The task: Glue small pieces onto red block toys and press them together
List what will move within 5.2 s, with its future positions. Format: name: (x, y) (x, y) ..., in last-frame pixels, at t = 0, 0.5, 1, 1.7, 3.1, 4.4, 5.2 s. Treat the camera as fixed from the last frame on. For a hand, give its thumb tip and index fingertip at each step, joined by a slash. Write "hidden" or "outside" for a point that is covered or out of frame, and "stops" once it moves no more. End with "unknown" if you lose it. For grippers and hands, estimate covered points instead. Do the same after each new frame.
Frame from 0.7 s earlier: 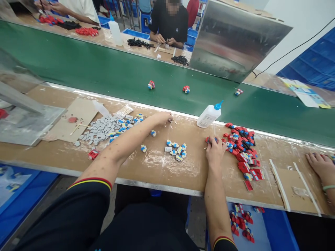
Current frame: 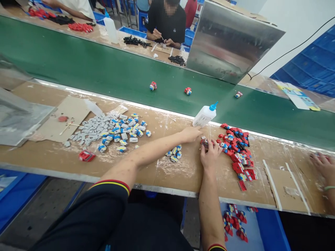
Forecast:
large pile of blue, yellow and gray blocks: (125, 131) (125, 131) (125, 131) (121, 133) (156, 141) (171, 151) (178, 151)
small cluster of blue, yellow and gray blocks: (174, 153) (177, 152) (190, 142) (192, 147) stops
right hand: (204, 145)/(206, 139) (173, 158)/(175, 143) (188, 151)/(194, 137) (131, 127)/(131, 123) (136, 127)/(137, 127) (171, 129)/(169, 129) (181, 133)/(179, 128)

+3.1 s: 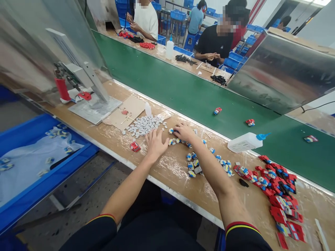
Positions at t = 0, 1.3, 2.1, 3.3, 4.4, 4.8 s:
large pile of blue, yellow and gray blocks: (192, 152) (203, 167) (210, 169) (228, 177) (223, 173) (223, 173)
left hand: (167, 139)/(164, 131) (211, 154)/(208, 141) (195, 191)/(202, 164) (225, 151)/(222, 147) (135, 152)/(124, 140) (138, 150)/(139, 145)
right hand: (173, 133)/(173, 132) (204, 144)/(201, 143) (213, 150)/(211, 145) (235, 189)/(248, 189) (170, 140)/(171, 132) (166, 118)/(160, 116)

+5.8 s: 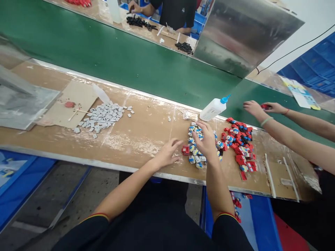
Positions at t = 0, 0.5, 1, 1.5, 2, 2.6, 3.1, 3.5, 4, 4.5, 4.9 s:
pile of small gray pieces: (103, 116) (103, 116) (99, 122) (106, 125) (115, 128) (118, 126) (123, 126) (123, 127) (135, 130) (166, 137) (172, 134)
left hand: (178, 158)/(185, 143) (92, 130)/(79, 123) (106, 130)/(98, 120) (103, 130)/(98, 120) (113, 137)/(109, 125) (112, 131)/(109, 121) (126, 129)/(116, 119) (119, 122)/(109, 114) (134, 119)/(131, 113) (162, 124)/(162, 120) (162, 127)/(167, 122)
right hand: (194, 132)/(194, 124) (122, 121)/(128, 109) (101, 121)/(99, 112) (98, 120)/(97, 113) (114, 119)/(115, 112) (114, 112)/(115, 107) (111, 113)/(111, 107) (126, 119)/(126, 116) (131, 117)/(128, 116) (165, 125)/(161, 122) (208, 133)/(199, 124)

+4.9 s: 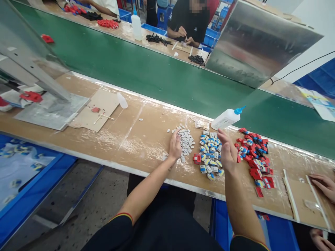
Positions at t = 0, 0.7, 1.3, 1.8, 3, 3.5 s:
pile of small gray pieces: (184, 142) (183, 148) (191, 140) (193, 136) (194, 139) (194, 139)
left hand: (175, 134)/(179, 129) (180, 142)/(176, 133) (191, 145)/(182, 133) (200, 145)/(197, 136) (185, 128)/(189, 124) (87, 148)/(91, 148)
right hand: (222, 143)/(213, 134) (185, 132)/(183, 125) (212, 141)/(204, 130) (202, 174)/(215, 166) (182, 173)/(186, 160) (138, 111)/(143, 102)

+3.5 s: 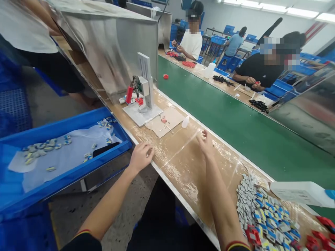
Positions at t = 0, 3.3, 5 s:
metal toggle press with red handle: (143, 88) (143, 89) (154, 106)
cardboard sheet with glue cap: (164, 121) (165, 122) (197, 160)
red block toy with blue and yellow parts: (139, 101) (139, 101) (148, 119)
left hand: (152, 148)/(153, 149) (135, 88)/(133, 93) (145, 109)/(143, 112)
right hand: (197, 135)/(202, 128) (179, 120)/(180, 122) (213, 154)/(214, 156)

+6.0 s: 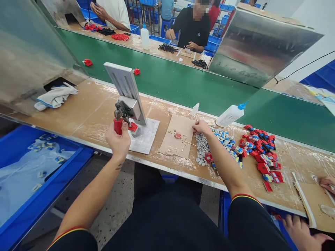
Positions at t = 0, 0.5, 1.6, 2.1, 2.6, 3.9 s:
metal toggle press with red handle: (117, 104) (138, 109) (146, 109) (148, 110) (146, 112) (146, 112)
red block toy with blue and yellow parts: (120, 122) (140, 128) (146, 128) (146, 127) (147, 127) (172, 175)
right hand: (189, 126)/(192, 128) (192, 128)/(192, 130) (194, 125)/(193, 125) (134, 133)/(137, 128) (98, 90)/(132, 85) (167, 184)/(174, 169)

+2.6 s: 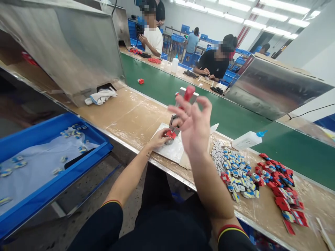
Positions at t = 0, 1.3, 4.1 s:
red block toy with blue and yellow parts: (171, 135) (195, 183) hidden
blue plastic bin with white liner: (44, 160) (44, 160) (43, 196)
left hand: (173, 137)/(171, 130) (199, 194)/(190, 177) (84, 189)/(88, 191)
right hand: (185, 102)/(191, 101) (190, 192)/(200, 177) unknown

